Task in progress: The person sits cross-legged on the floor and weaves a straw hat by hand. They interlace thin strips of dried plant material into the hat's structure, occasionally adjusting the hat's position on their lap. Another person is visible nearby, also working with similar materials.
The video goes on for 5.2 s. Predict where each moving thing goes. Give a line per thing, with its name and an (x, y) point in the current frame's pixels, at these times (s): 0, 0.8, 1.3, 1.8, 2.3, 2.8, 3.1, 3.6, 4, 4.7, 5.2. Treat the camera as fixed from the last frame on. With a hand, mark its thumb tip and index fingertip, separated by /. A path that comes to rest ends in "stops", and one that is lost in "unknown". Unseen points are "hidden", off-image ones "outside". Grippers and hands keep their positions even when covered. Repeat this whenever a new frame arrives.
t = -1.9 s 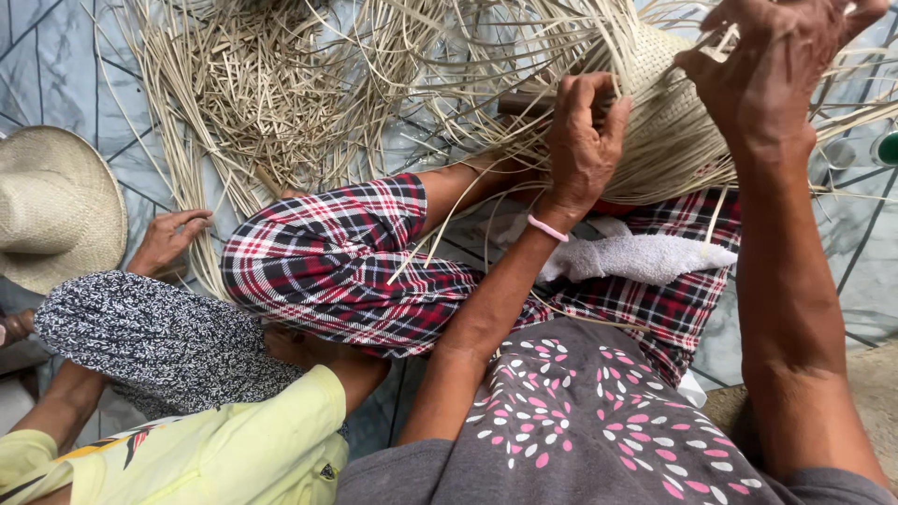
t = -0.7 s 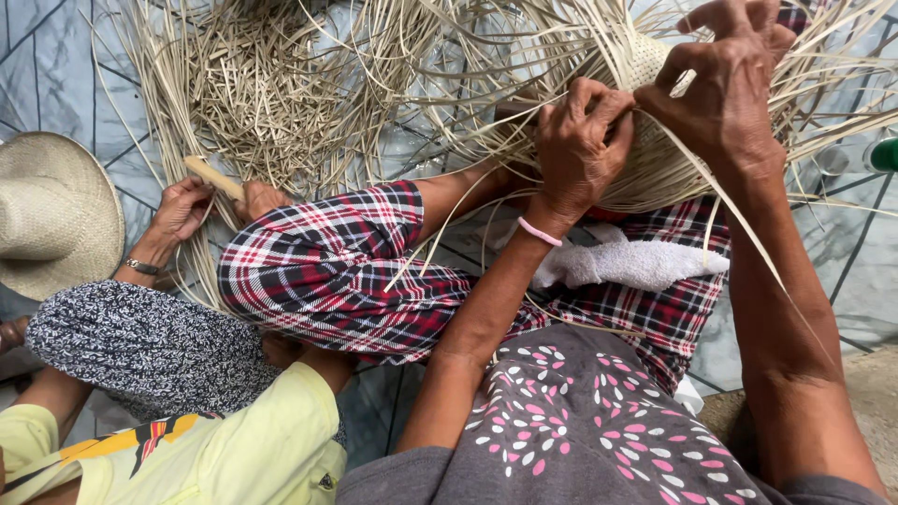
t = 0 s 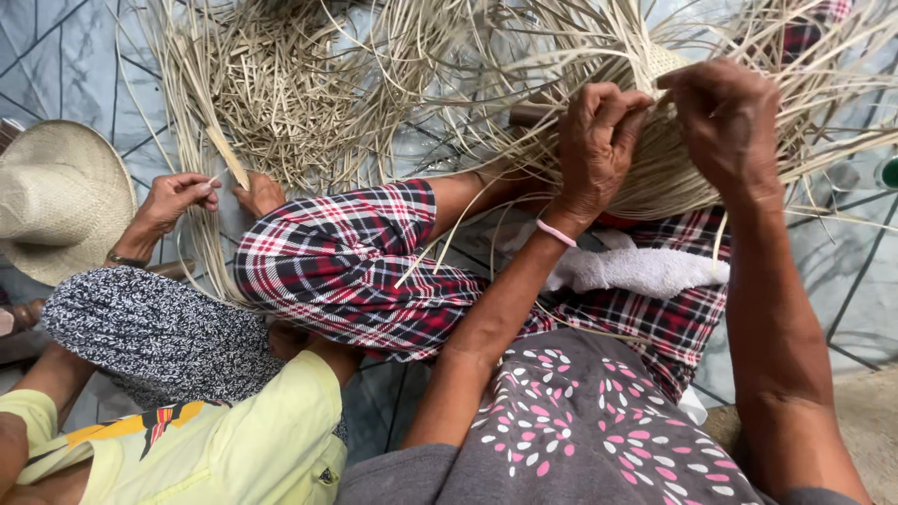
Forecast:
left hand: (646, 106)/(645, 92) (640, 109)/(636, 99) (632, 97)/(621, 96) (642, 95)/(644, 92) (647, 96)/(645, 92) (643, 105)/(643, 93) (646, 91)/(644, 91) (629, 92)/(628, 76) (643, 84)/(642, 86) (641, 91)/(641, 86) (640, 84)/(642, 76)
right hand: (680, 79)/(660, 82) (666, 85)/(688, 96) (687, 81)/(716, 67) (706, 54)/(693, 64) (647, 81)/(648, 58) (651, 76)/(674, 78) (640, 73)/(672, 72) (686, 64)/(714, 30) (687, 76)/(688, 88) (654, 70)/(684, 65) (662, 66)/(664, 56)

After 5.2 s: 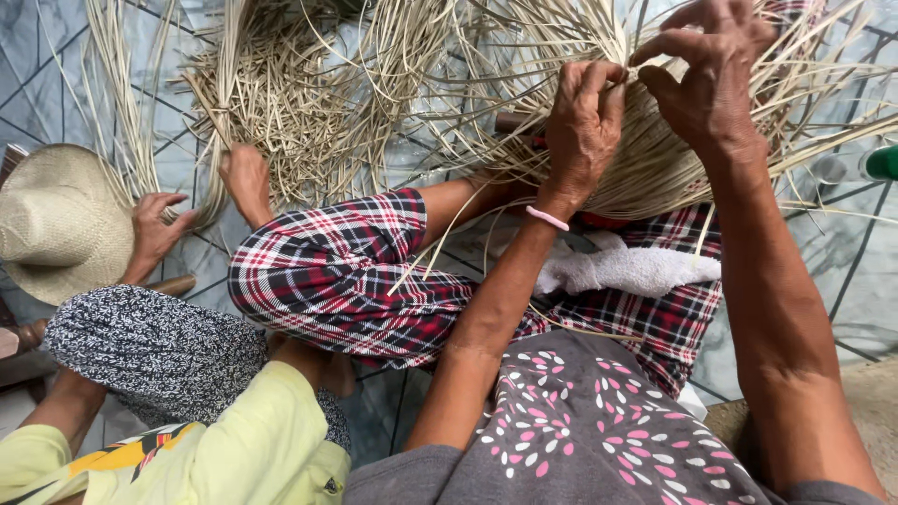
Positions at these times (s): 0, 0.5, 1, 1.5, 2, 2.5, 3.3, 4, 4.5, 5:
left hand: (618, 88)/(620, 81) (628, 88)/(629, 86) (622, 81)/(617, 81) (619, 80)/(612, 73) (626, 71)/(631, 83) (626, 93)/(619, 75) (624, 74)/(620, 73) (627, 73)/(631, 70) (619, 70)/(614, 72) (614, 76)/(591, 94)
right hand: (640, 71)/(641, 61) (628, 69)/(629, 48) (637, 71)/(657, 78) (694, 21)/(690, 29) (639, 61)/(635, 50) (641, 61)/(657, 66) (654, 60)/(651, 57) (625, 67)/(627, 49) (636, 67)/(658, 67) (790, 125)/(782, 155)

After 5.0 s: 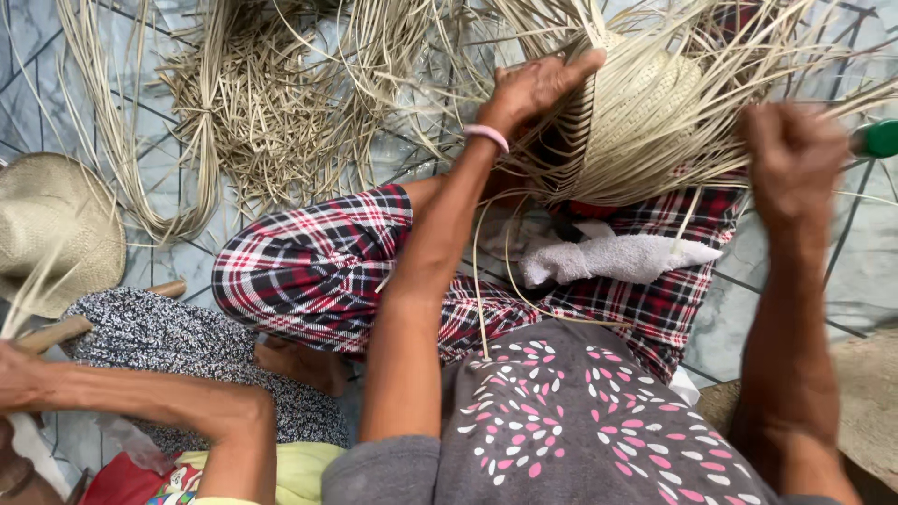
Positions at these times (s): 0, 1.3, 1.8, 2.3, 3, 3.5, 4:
partly woven straw hat: (638, 109) (637, 127) (638, 116) (644, 108) (635, 119) (625, 127) (637, 112)
right hand: (774, 100)/(766, 131) (651, 199)/(653, 185) (783, 237)/(832, 220) (630, 173)/(634, 140) (550, 65)/(609, 63) outside (803, 85)/(788, 7)

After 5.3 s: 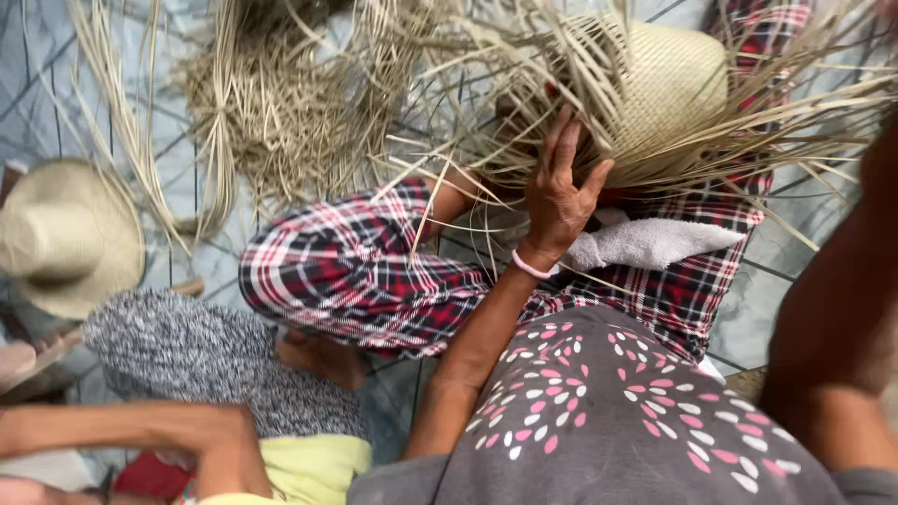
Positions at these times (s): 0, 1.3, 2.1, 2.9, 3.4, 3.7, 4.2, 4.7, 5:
left hand: (611, 160)/(582, 120) (606, 163)/(596, 158) (613, 169)/(609, 151) (612, 163)/(609, 156) (603, 151)/(603, 158) (602, 151)/(597, 145) (604, 158)/(603, 149) (600, 161)/(597, 150) (606, 157)/(611, 149)

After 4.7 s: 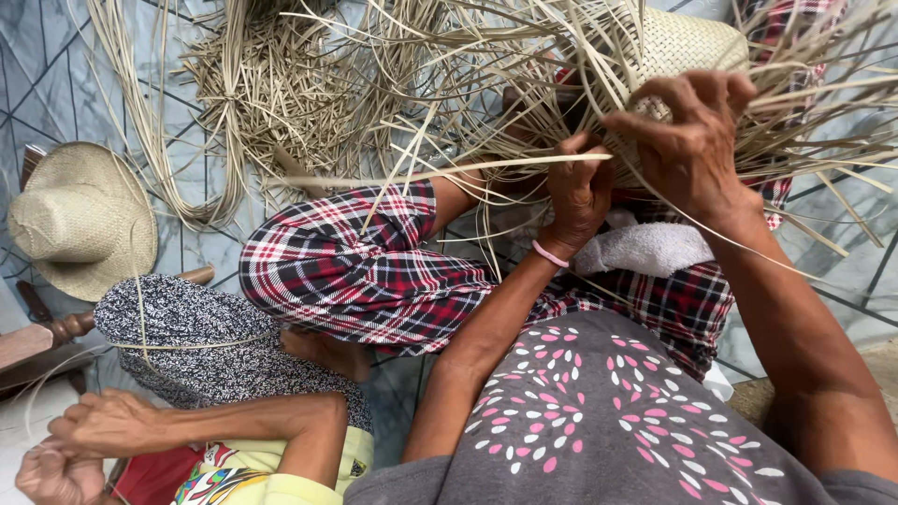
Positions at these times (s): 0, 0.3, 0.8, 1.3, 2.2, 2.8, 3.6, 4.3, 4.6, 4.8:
left hand: (609, 159)/(607, 147) (615, 155)/(621, 147) (621, 152)/(619, 140) (620, 153)/(620, 148) (616, 143)/(613, 140) (625, 146)/(631, 134) (627, 148)/(626, 138) (627, 141)/(628, 127) (621, 132)/(631, 126) (621, 133)/(623, 126)
right hand: (608, 118)/(602, 113) (661, 116)/(649, 126) (652, 132)/(654, 143) (645, 124)/(664, 131) unknown

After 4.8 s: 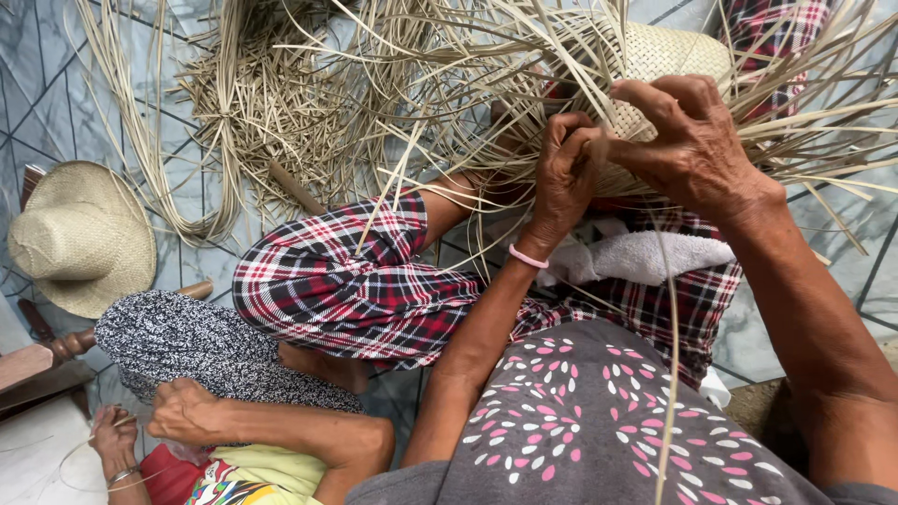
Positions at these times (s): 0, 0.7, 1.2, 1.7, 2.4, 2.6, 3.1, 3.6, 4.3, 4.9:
partly woven straw hat: (657, 84) (660, 89) (659, 90) (660, 91) (659, 90) (657, 88) (652, 90) (650, 87) (642, 79) (638, 81)
left hand: (605, 146)/(607, 140) (612, 149)/(613, 136) (616, 151)/(612, 143) (603, 137)/(591, 134) (617, 141)/(618, 128) (614, 141)/(611, 121) (605, 128)/(600, 132) (608, 131)/(611, 116) (616, 129)/(614, 115) (615, 123)/(612, 119)
right hand: (605, 143)/(597, 144) (617, 137)/(624, 133) (638, 119)/(657, 135) (660, 83)/(696, 75) (625, 119)/(605, 126) (615, 110)/(650, 114) (619, 110)/(660, 101) (619, 101)/(621, 115) (617, 112)/(655, 105) (636, 99)/(661, 101)

